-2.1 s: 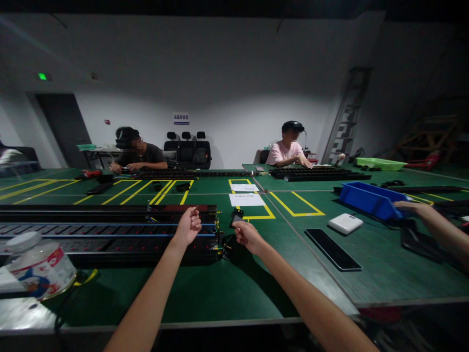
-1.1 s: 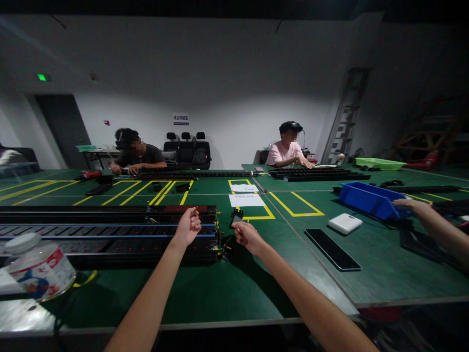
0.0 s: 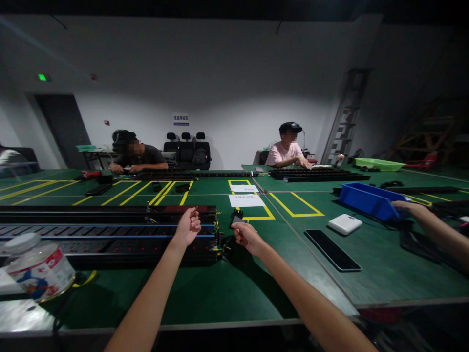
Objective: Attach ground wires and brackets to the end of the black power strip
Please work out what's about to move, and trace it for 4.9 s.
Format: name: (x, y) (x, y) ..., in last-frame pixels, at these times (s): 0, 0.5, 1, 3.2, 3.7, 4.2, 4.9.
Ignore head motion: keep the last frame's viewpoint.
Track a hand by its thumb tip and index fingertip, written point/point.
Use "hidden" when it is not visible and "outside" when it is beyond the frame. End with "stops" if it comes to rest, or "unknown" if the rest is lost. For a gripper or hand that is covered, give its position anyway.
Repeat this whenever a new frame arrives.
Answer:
yellow-green ground wire: (217, 226) (217, 226) (217, 226) (217, 226) (217, 226) (217, 226) (218, 216)
left hand: (197, 208)/(194, 214) (197, 208)/(194, 214) (197, 208)/(194, 214) (197, 209)/(194, 215) (197, 209)/(195, 215) (200, 208)/(199, 214) (213, 215)/(212, 214)

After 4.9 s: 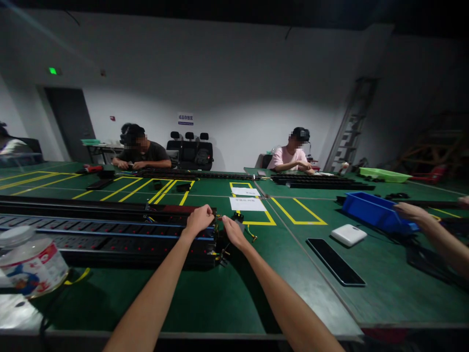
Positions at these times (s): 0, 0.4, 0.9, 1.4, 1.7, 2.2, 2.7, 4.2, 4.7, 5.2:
right hand: (223, 216)/(217, 221) (223, 215)/(217, 222) (223, 215)/(217, 222) (224, 215)/(217, 223) (223, 215)/(217, 222) (222, 216)/(217, 222) (227, 215)/(220, 225) (223, 216)/(218, 230) stops

